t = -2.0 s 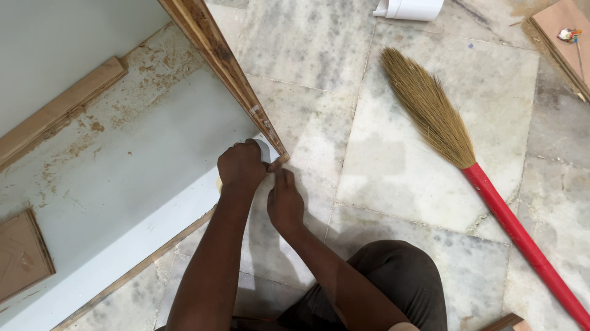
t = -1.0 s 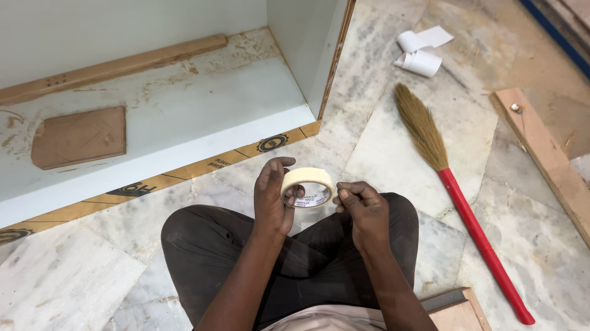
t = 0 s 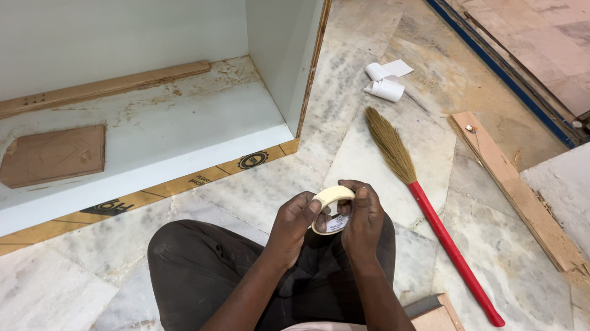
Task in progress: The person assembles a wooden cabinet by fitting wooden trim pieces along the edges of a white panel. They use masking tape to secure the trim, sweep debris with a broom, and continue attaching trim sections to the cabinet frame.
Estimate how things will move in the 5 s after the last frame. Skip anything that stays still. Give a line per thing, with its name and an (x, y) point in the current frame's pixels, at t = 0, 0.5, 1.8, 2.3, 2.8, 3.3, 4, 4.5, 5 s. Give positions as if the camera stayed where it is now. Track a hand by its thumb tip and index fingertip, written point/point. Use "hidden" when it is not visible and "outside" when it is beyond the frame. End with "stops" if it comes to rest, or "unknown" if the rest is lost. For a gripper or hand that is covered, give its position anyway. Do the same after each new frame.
roll of cream masking tape: (332, 211) (326, 205) (329, 183) (323, 196) (307, 190) (306, 179) (305, 167) (303, 170) (258, 191)
short strip of masking tape: hidden hidden hidden hidden hidden hidden (315, 173) (313, 173) (338, 164)
left hand: (316, 201)/(326, 213) (333, 217)/(330, 207) (340, 207)/(331, 204) (330, 208)/(322, 203) (321, 195)/(311, 189) (317, 179)/(311, 168) (306, 172)/(305, 158) (301, 173)/(303, 158) (259, 193)/(258, 178)
right hand: (363, 188)/(340, 184) (341, 201)/(342, 192) (351, 194)/(355, 179) (348, 192)/(347, 193) (333, 184)/(338, 180) (325, 169)/(330, 159) (324, 171)/(323, 170) (325, 169)/(325, 168) (354, 163)/(353, 164)

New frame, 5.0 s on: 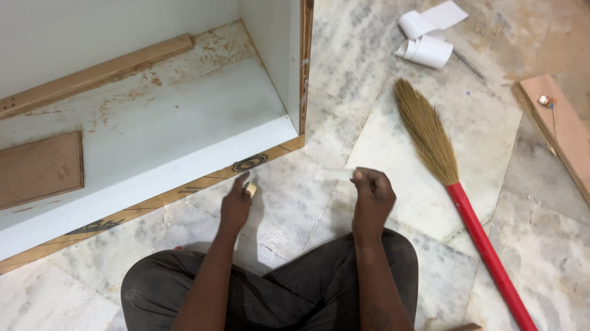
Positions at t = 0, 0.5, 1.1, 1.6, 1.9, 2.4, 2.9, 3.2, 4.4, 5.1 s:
roll of cream masking tape: (249, 190) (267, 185) stops
short strip of masking tape: (336, 174) (322, 144) (319, 138) (318, 138) (318, 138) (318, 139) (315, 140) (317, 142) (317, 151) (317, 138)
left hand: (249, 194)/(248, 174) (308, 154)/(291, 151) (309, 146)/(303, 143) (307, 143)/(301, 144) (306, 142)/(301, 143) (308, 142)/(301, 144) (313, 145)/(298, 134) (309, 144)/(298, 131) (311, 158)/(303, 137) (310, 143)/(301, 143)
right hand: (357, 173)/(357, 172) (320, 142)/(329, 139) (321, 136)/(331, 134) (319, 137)/(329, 134) (319, 139)/(329, 136) (318, 137)/(328, 135) (318, 137)/(326, 135) (324, 140)/(327, 141) (326, 148)/(328, 147) (325, 136)/(327, 135)

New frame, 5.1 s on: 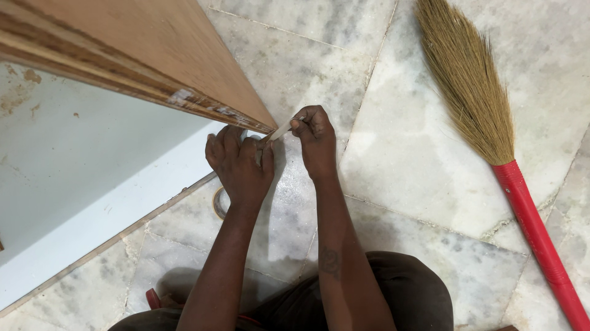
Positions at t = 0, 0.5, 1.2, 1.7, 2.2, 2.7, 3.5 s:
short strip of masking tape: (281, 131) (278, 130) (276, 131) (275, 133) (279, 130) (276, 132) (271, 124)
left hand: (270, 144)/(258, 147) (266, 141)/(255, 147) (264, 140)/(251, 146) (264, 142)/(241, 136) (271, 137)/(247, 122) (270, 139)/(250, 119) (272, 137)/(250, 114)
right hand: (293, 120)/(296, 119) (291, 121)/(295, 120) (288, 122)/(291, 120) (288, 121)/(291, 119) (284, 119)/(286, 117) (269, 120)/(269, 113) (294, 143)/(282, 125)

